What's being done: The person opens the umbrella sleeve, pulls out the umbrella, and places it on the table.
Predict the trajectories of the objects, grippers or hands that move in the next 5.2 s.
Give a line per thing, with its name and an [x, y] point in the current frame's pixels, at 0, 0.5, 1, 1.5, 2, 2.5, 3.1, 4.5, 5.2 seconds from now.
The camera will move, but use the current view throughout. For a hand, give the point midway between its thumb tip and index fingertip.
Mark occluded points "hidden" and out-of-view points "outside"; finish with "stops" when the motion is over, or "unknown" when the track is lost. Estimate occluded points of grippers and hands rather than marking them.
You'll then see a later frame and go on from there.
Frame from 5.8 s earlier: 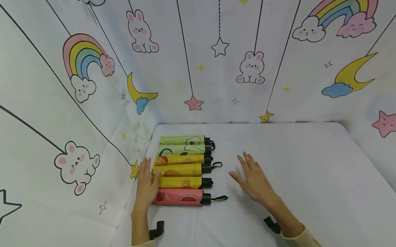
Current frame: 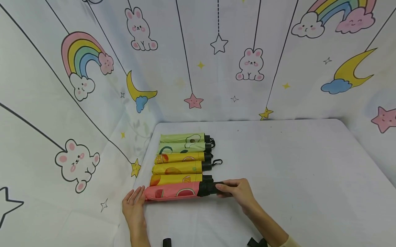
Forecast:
black and pink folded umbrella: [210, 188] [212, 187] [215, 187] [217, 187] [220, 187] [223, 188] [226, 188] [238, 190] [246, 198]
right hand: [218, 185] [221, 185] [225, 185] [230, 185] [235, 185] [242, 186] [248, 187] [272, 192] [285, 200]

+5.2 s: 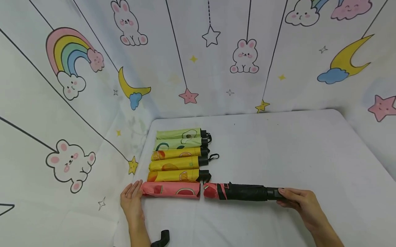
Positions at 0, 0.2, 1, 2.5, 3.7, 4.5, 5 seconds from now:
black and pink folded umbrella: [243, 192] [244, 196] [243, 200] [241, 204] stops
left hand: [134, 186] [134, 185] [134, 184] [140, 174] [143, 176] stops
right hand: [281, 193] [282, 196] [276, 195] [243, 169] [211, 170] [205, 177] [206, 180]

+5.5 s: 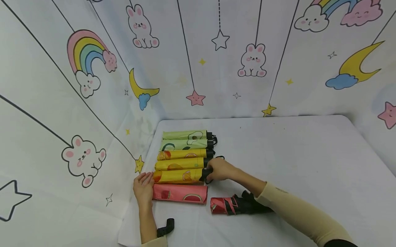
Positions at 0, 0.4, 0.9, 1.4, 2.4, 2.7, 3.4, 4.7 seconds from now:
black and yellow folded umbrella: [207, 174] [204, 172] [203, 172] [204, 171] [206, 170] [206, 169] [210, 169] [218, 169]
right hand: [208, 177] [206, 172] [204, 171] [206, 170] [212, 168] [215, 167] [221, 167] [236, 166]

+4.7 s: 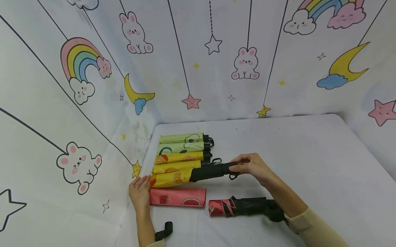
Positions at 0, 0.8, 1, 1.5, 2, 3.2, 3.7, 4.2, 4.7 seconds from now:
black and yellow folded umbrella: [214, 171] [218, 170] [220, 171] [224, 172] [231, 174] [238, 183] stops
left hand: [144, 180] [144, 180] [144, 180] [144, 180] [144, 180] [144, 180] [144, 179] [143, 173] [143, 169]
right hand: [232, 167] [242, 166] [244, 166] [252, 168] [260, 171] [268, 178] [265, 184] [254, 171] [240, 162]

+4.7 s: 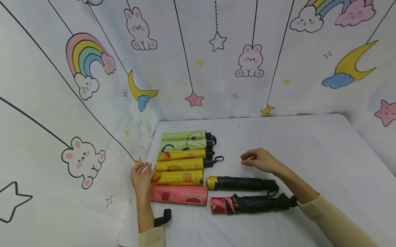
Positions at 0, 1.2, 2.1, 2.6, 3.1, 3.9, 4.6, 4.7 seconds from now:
black folded umbrella with wrist loop: [208, 163] [208, 163] [208, 162] [207, 161] [204, 157] stops
right hand: [243, 160] [214, 158] [212, 159] [210, 159] [206, 155] [203, 157] [207, 153] [207, 153]

